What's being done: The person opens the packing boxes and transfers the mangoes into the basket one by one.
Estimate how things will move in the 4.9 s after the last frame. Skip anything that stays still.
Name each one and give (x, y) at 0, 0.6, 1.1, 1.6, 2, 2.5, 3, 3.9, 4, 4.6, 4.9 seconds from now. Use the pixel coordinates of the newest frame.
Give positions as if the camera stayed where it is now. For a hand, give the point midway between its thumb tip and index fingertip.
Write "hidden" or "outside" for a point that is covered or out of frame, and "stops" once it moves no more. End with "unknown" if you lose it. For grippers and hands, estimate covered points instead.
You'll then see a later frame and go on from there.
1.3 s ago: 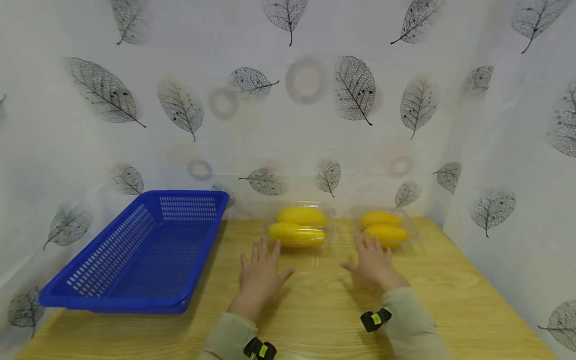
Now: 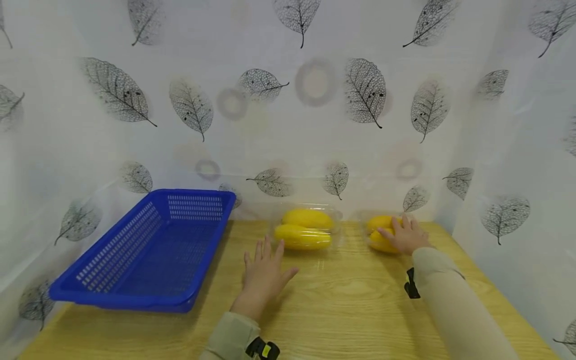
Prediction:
clear plastic box of orange-yellow mangoes: (392, 233) (394, 239) (396, 247) (397, 254) (397, 259) (394, 264) (392, 268) (381, 276) (379, 276) (376, 278) (374, 278)
right hand: (385, 223) (390, 232) (393, 241) (395, 248) (395, 252) unknown

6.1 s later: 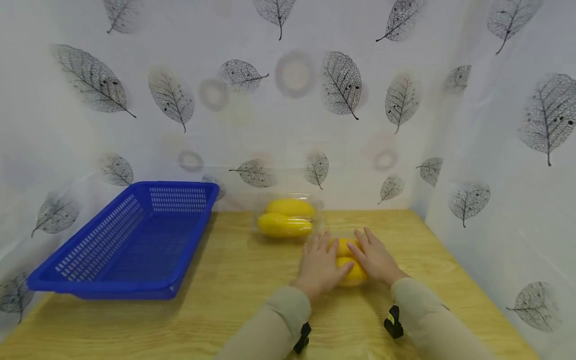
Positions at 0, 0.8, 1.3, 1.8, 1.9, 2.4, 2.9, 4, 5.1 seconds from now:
clear plastic box of orange-yellow mangoes: (345, 260) (341, 261) (340, 262) (339, 262) (339, 262) (338, 262) (335, 262) (332, 262) (328, 262)

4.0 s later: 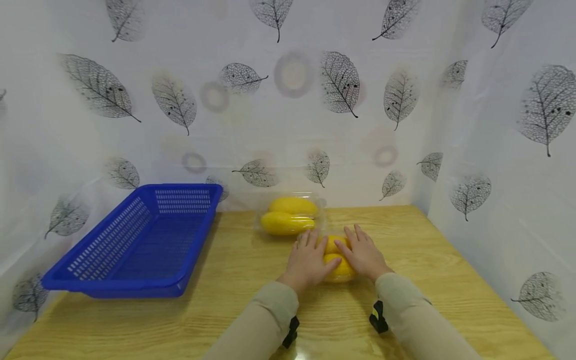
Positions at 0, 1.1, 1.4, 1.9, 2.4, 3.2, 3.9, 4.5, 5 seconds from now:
clear plastic box of orange-yellow mangoes: (335, 258) (331, 258) (331, 258) (327, 258) (324, 259) (321, 259) hidden hidden hidden

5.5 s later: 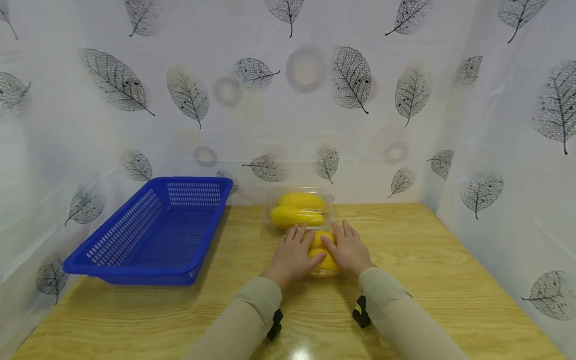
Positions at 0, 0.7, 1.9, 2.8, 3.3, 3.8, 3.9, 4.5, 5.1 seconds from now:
clear plastic box of orange-yellow mangoes: (320, 253) hidden (315, 254) (309, 253) (307, 251) stops

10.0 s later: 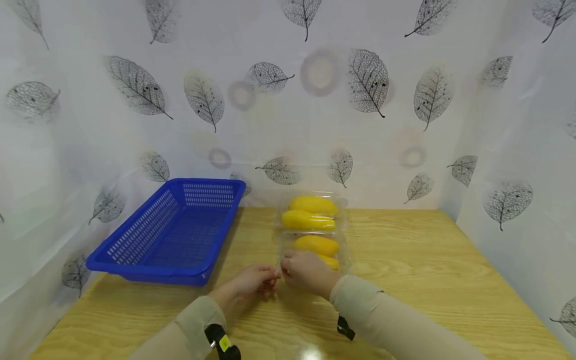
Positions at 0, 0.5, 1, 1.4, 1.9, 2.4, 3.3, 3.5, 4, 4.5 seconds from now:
left hand: (277, 278) (277, 278) (276, 278) (276, 277) (277, 277) (276, 279) (273, 280) (281, 275) (344, 277) (345, 274)
right hand: (287, 274) (287, 276) (287, 276) (287, 276) (287, 276) (285, 260) (351, 261) (358, 271) (356, 276) (352, 279)

